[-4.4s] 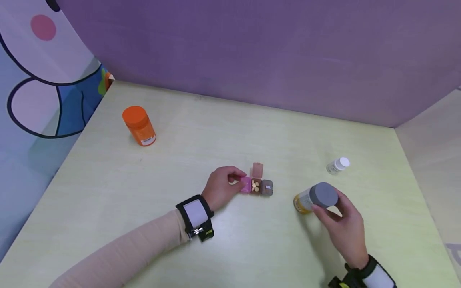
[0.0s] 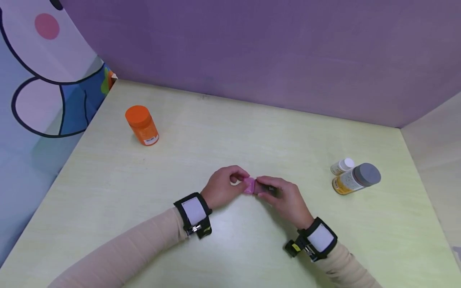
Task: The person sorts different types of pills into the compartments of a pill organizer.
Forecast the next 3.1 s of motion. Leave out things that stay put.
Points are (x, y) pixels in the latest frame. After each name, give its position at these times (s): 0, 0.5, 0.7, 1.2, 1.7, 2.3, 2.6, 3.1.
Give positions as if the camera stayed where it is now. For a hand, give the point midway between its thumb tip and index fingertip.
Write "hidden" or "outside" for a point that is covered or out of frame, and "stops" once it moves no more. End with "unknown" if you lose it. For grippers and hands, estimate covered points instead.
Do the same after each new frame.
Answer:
left hand: (247, 179) (249, 185) (248, 187) (249, 186) (248, 172) (246, 161) (246, 146) (152, 88)

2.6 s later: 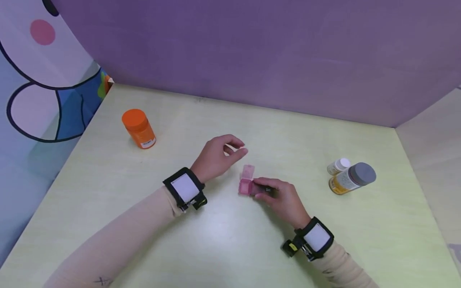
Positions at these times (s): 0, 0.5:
left hand: (243, 148) (147, 91)

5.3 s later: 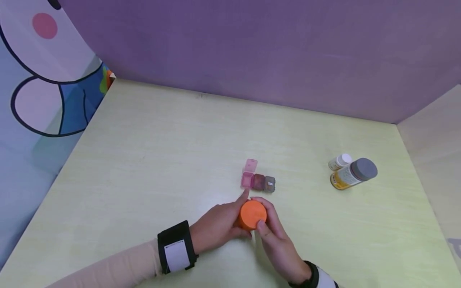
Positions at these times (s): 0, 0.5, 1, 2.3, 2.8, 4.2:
left hand: (248, 207) (247, 208) (242, 216) (245, 219) stops

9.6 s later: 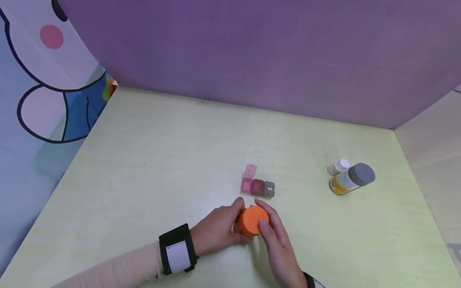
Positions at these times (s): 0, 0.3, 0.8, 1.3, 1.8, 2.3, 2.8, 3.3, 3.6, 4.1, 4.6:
orange bottle cap: (256, 220) (256, 220) (256, 220) (256, 220) (261, 217) (290, 217) (279, 239) stops
right hand: (254, 204) (253, 209) (253, 208) (246, 211) (251, 207) (280, 211) (270, 234) (269, 239) (266, 239) (262, 215) (248, 213)

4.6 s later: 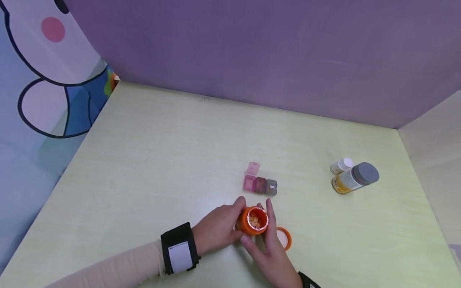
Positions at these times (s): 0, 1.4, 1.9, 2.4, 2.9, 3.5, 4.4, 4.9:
three-compartment pill organizer: (260, 185) (260, 185) (260, 186) (260, 185) (255, 185) (253, 183) stops
orange pill bottle: (253, 221) (252, 223) (251, 222) (258, 216) (277, 184) (271, 181) (265, 180) (265, 180)
left hand: (245, 221) (243, 182) stops
right hand: (250, 211) (246, 217) (246, 217) (251, 208) (270, 185) (267, 180) (262, 179) (261, 179)

